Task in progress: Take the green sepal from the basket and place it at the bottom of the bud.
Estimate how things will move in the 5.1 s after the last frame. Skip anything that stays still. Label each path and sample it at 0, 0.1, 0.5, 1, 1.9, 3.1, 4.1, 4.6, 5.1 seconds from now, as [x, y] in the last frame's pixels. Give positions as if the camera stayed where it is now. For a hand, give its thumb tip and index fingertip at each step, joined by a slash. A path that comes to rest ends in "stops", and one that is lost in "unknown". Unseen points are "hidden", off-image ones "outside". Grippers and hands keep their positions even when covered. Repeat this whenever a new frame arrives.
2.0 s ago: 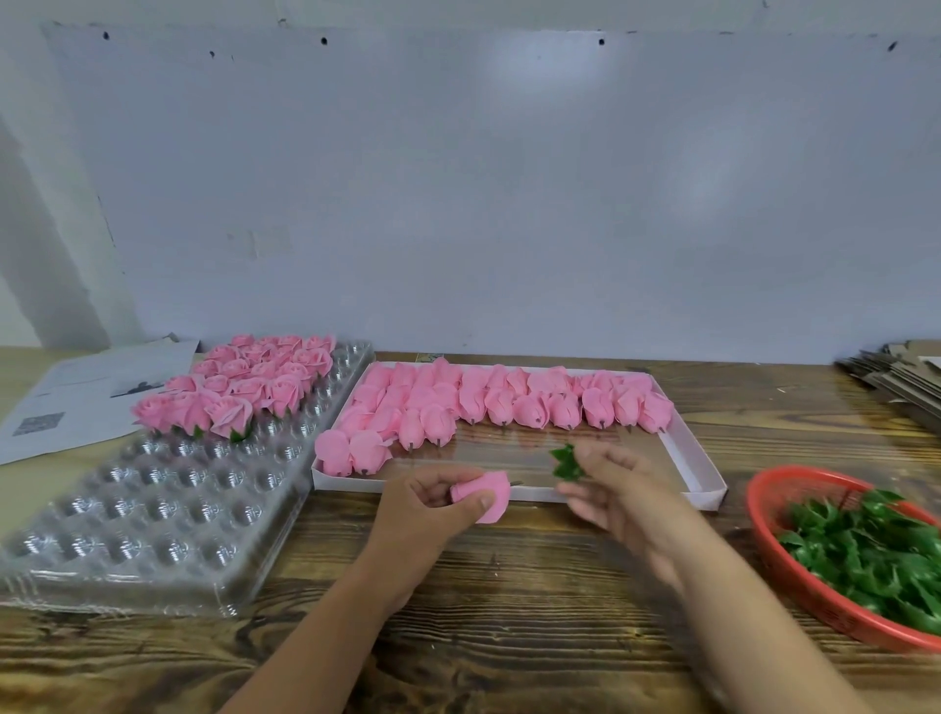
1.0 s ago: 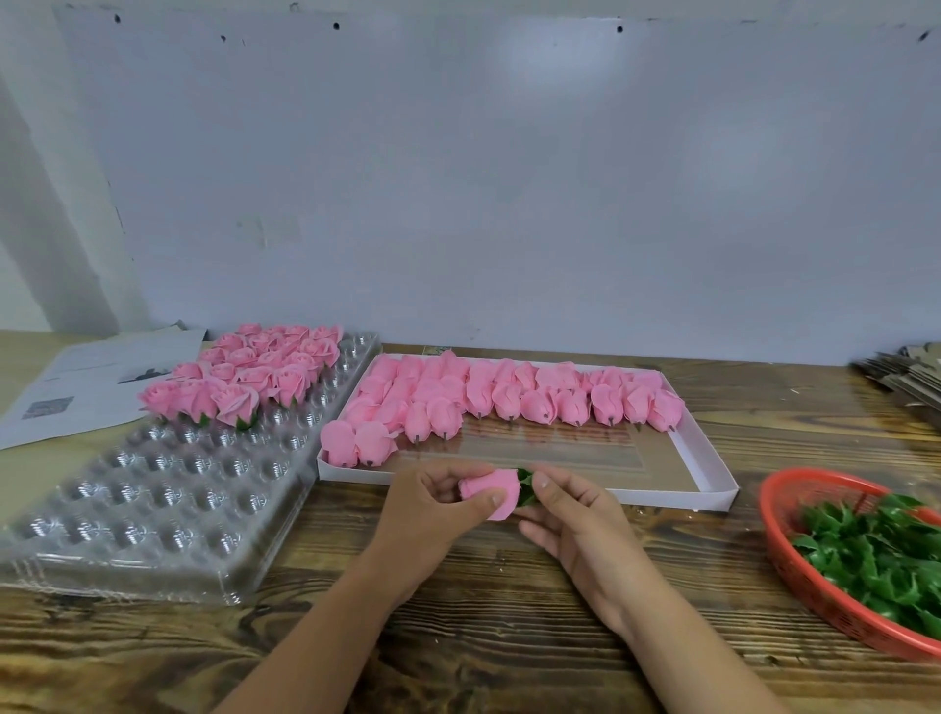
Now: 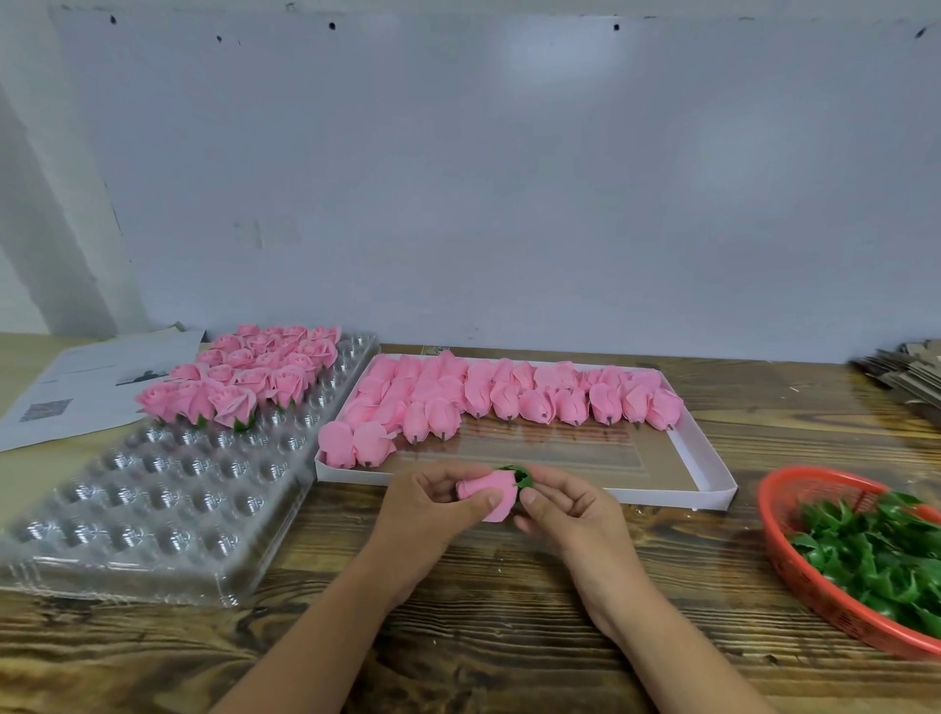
pink rose bud: [488, 493] [486, 493] [483, 493] [486, 494] [486, 513] [497, 482] [499, 518] [488, 508] [482, 518]
green sepal: [520, 478] [518, 480] [516, 481] [512, 480] [508, 502] [519, 501] hidden hidden hidden
left hand: [500, 497]/[496, 463] [498, 494]/[496, 463] [499, 491]/[496, 466] [502, 494]/[501, 465] [508, 517]/[503, 487] [511, 501]/[509, 455] [512, 480]/[518, 471] [533, 517]/[534, 486] [514, 499]/[529, 505]
right hand: [520, 495]/[516, 470] [519, 498]/[514, 469] [518, 503]/[515, 469] [524, 494]/[520, 476] [516, 509]/[511, 504] [506, 512]/[496, 480] [473, 542]/[465, 533] [480, 535]/[464, 509] [469, 547]/[470, 515]

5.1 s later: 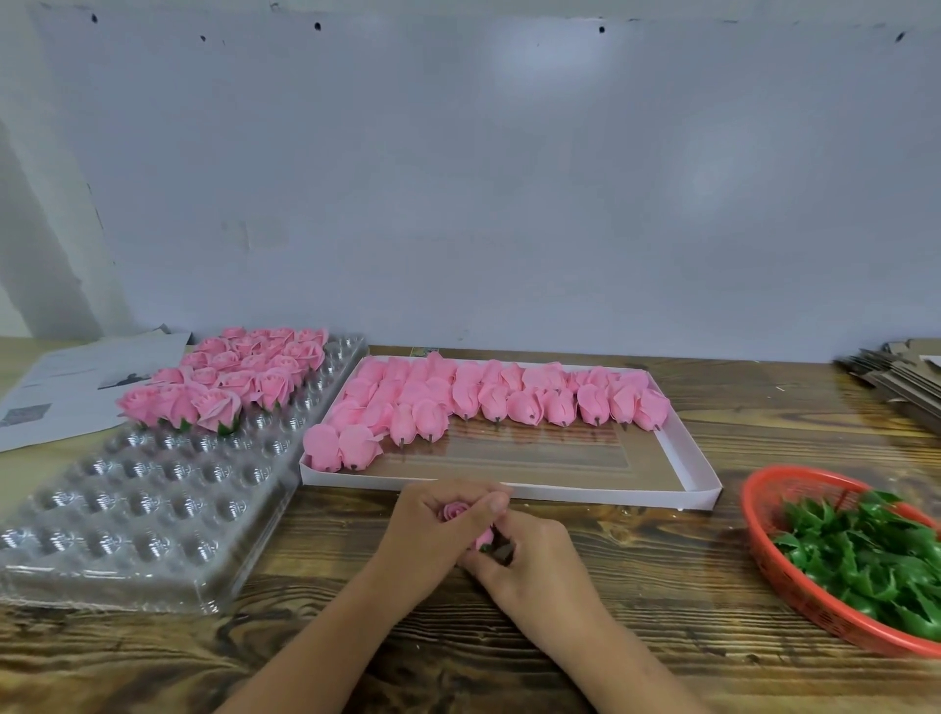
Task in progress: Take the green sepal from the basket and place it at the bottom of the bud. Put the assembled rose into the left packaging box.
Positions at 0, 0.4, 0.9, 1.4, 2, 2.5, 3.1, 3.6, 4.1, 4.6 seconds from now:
pink rose bud: [466, 521] [476, 510] [473, 529] [479, 507] [469, 485] [249, 387] [240, 403] [248, 398] [233, 399] [242, 401]
left hand: [498, 502]/[513, 507] [522, 526]/[518, 478] [498, 484]/[511, 492] [521, 524]/[522, 502] [494, 507]/[496, 480] [268, 404]/[250, 368] [253, 422]/[237, 392] [249, 416]/[248, 403] [232, 424]/[235, 394] [242, 422]/[248, 396]
right hand: [454, 550]/[455, 518] [470, 535]/[463, 516] [448, 558]/[457, 535] [467, 533]/[465, 516] [456, 546]/[472, 485] [484, 522]/[490, 471] [495, 518]/[490, 478] stops

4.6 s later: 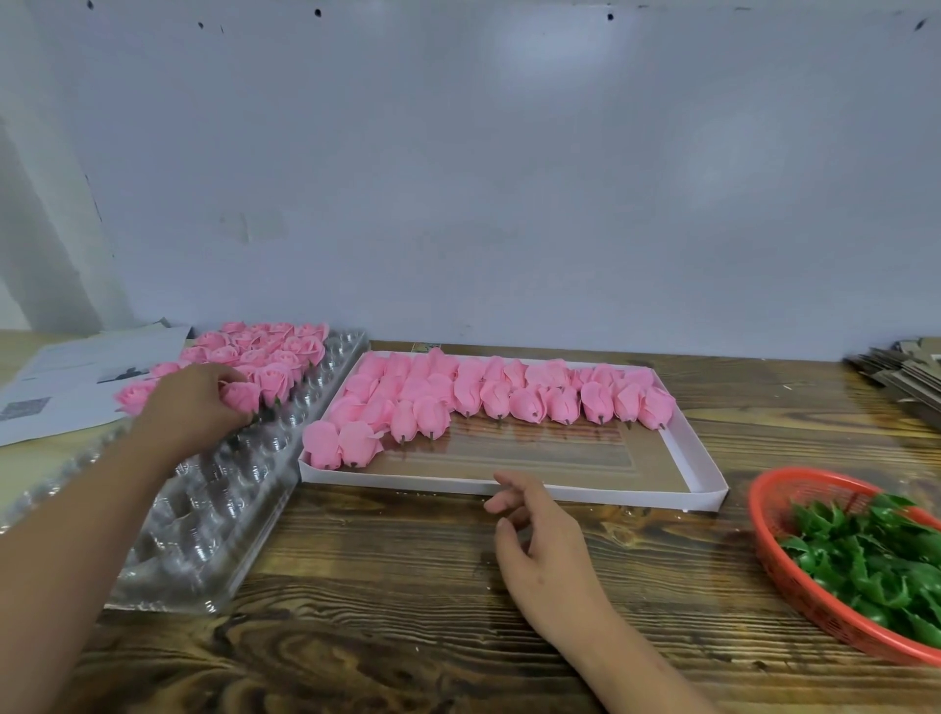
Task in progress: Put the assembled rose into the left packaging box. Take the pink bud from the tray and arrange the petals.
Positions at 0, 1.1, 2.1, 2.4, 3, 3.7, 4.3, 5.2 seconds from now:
pink rose bud: [240, 397] [259, 401] [262, 401] [258, 401] [256, 403] stops
pink rose bud: [432, 417] [432, 417] [432, 417] [432, 417] [432, 417] [432, 417] [427, 410] [464, 409]
left hand: [241, 418]/[247, 391] [256, 413]/[255, 377] [251, 414]/[257, 386] [259, 421]/[254, 384] [280, 394]/[283, 383] [442, 463]/[449, 464] [393, 455]/[412, 448] [406, 459]/[428, 449]
right hand: [499, 521]/[485, 477] [500, 519]/[487, 478] [503, 519]/[491, 480] [503, 519]/[489, 482] [508, 525]/[491, 485] [499, 469]/[496, 446] [431, 417]/[443, 432] [467, 424]/[471, 436]

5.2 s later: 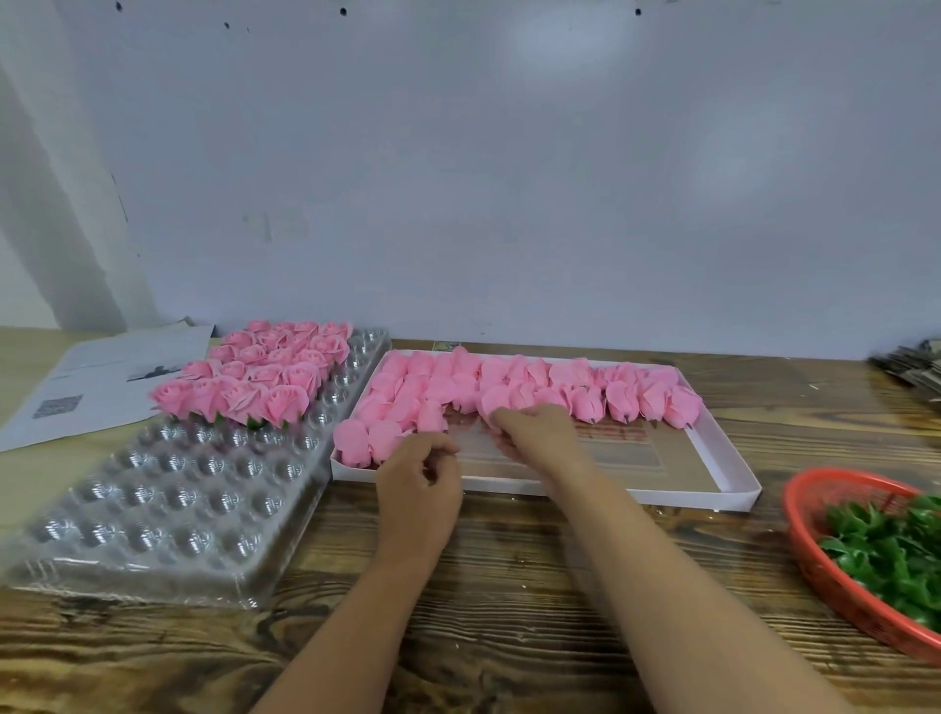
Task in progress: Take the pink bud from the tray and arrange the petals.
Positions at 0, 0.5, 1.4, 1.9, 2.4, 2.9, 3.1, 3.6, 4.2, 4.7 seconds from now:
pink rose bud: [496, 408] [547, 462] [528, 494] [504, 476] [506, 468] [498, 471] [493, 473] [498, 479] [537, 490] [543, 499]
left hand: [437, 457]/[460, 448] [546, 484]/[523, 441] [572, 505]/[583, 488] [543, 467]/[563, 465] [537, 453]/[561, 460] [541, 455]/[563, 459] [547, 463]/[562, 457] [522, 438]/[553, 465] [561, 489]/[551, 462] [554, 513]/[551, 474]
right hand: [496, 423]/[500, 435] [535, 486]/[522, 488] [521, 529]/[496, 512] [511, 506]/[496, 505] [507, 505]/[526, 457] [501, 502]/[495, 468] [496, 504]/[484, 482] [499, 483]/[481, 507] [537, 481]/[528, 490] [540, 487]/[527, 490]

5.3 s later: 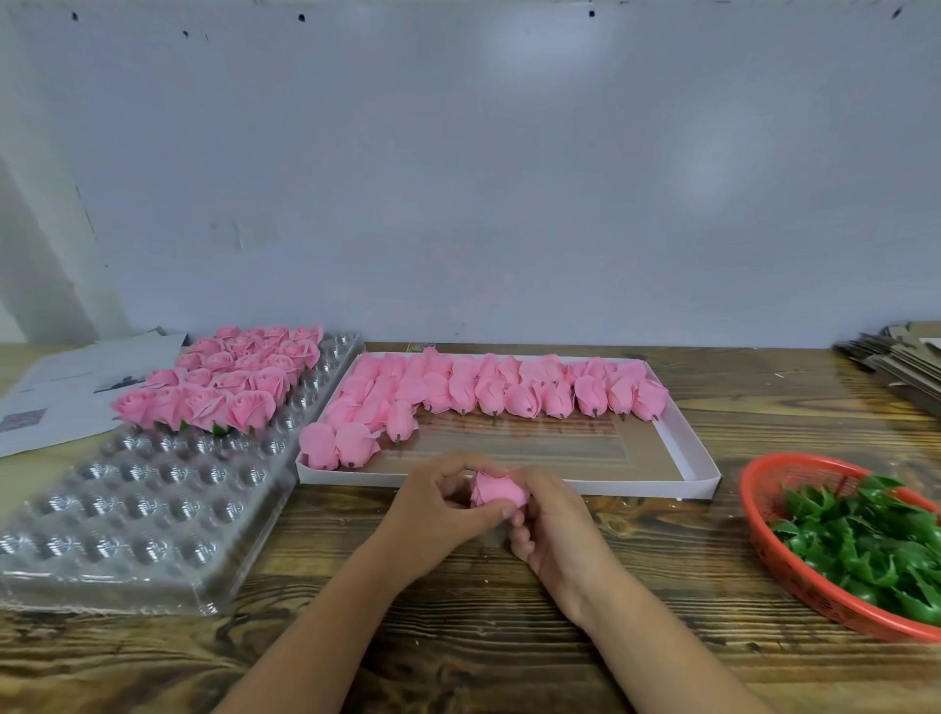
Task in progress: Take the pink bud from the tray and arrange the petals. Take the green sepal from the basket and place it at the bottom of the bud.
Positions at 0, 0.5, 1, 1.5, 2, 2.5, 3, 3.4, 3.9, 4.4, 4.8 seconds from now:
left hand: [515, 505]/[512, 469] [505, 506]/[504, 476] [505, 503]/[503, 473] [500, 489]/[495, 462] [496, 485]/[488, 459] stops
right hand: [506, 478]/[492, 484] [500, 474]/[495, 486] [502, 474]/[494, 492] [538, 455]/[498, 482] [822, 460]/[812, 452] [801, 500]/[798, 510] [805, 476]/[848, 494] [814, 514]/[870, 504] [865, 489]/[887, 480] [875, 474]/[892, 466] [854, 444]/[854, 422]

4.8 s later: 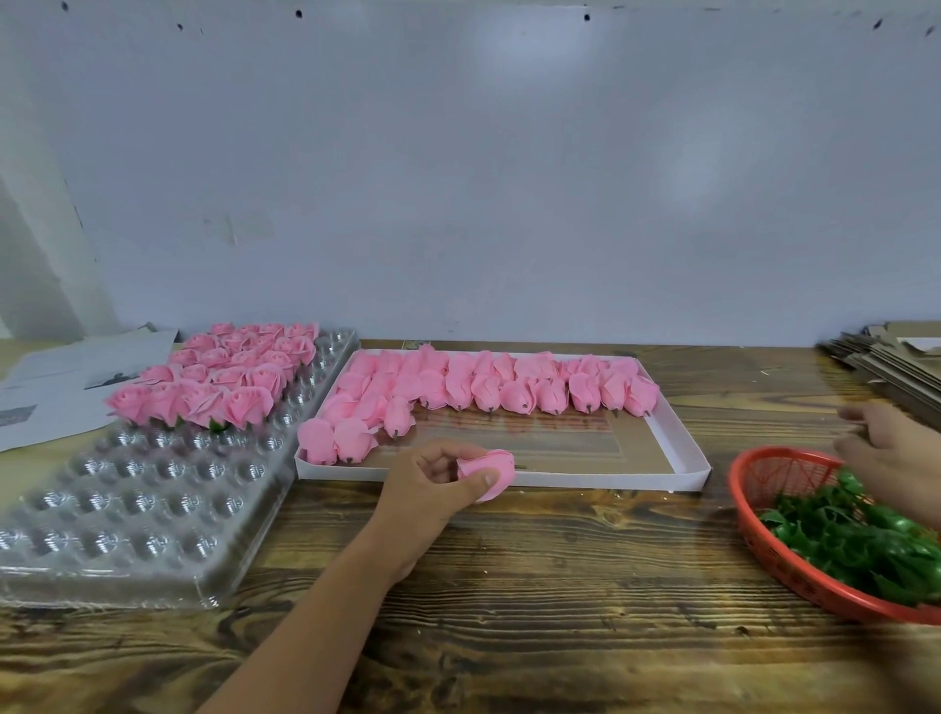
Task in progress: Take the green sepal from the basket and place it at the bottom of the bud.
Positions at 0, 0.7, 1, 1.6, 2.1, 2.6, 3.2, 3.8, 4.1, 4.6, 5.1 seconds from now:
green sepal: hidden [550, 437] [535, 454] [519, 462] [519, 463] [509, 463] [506, 466] [502, 472] [504, 475] [503, 484] [501, 484]
right hand: [837, 437]/[836, 417] [552, 429]/[547, 422] [540, 446]/[526, 432] [523, 457]/[515, 440] [528, 460]/[511, 441] [521, 468]/[504, 445] [518, 470]/[506, 456] [515, 473]/[507, 465] [517, 479]/[506, 485] [516, 486]/[501, 483] [514, 488]/[502, 487]

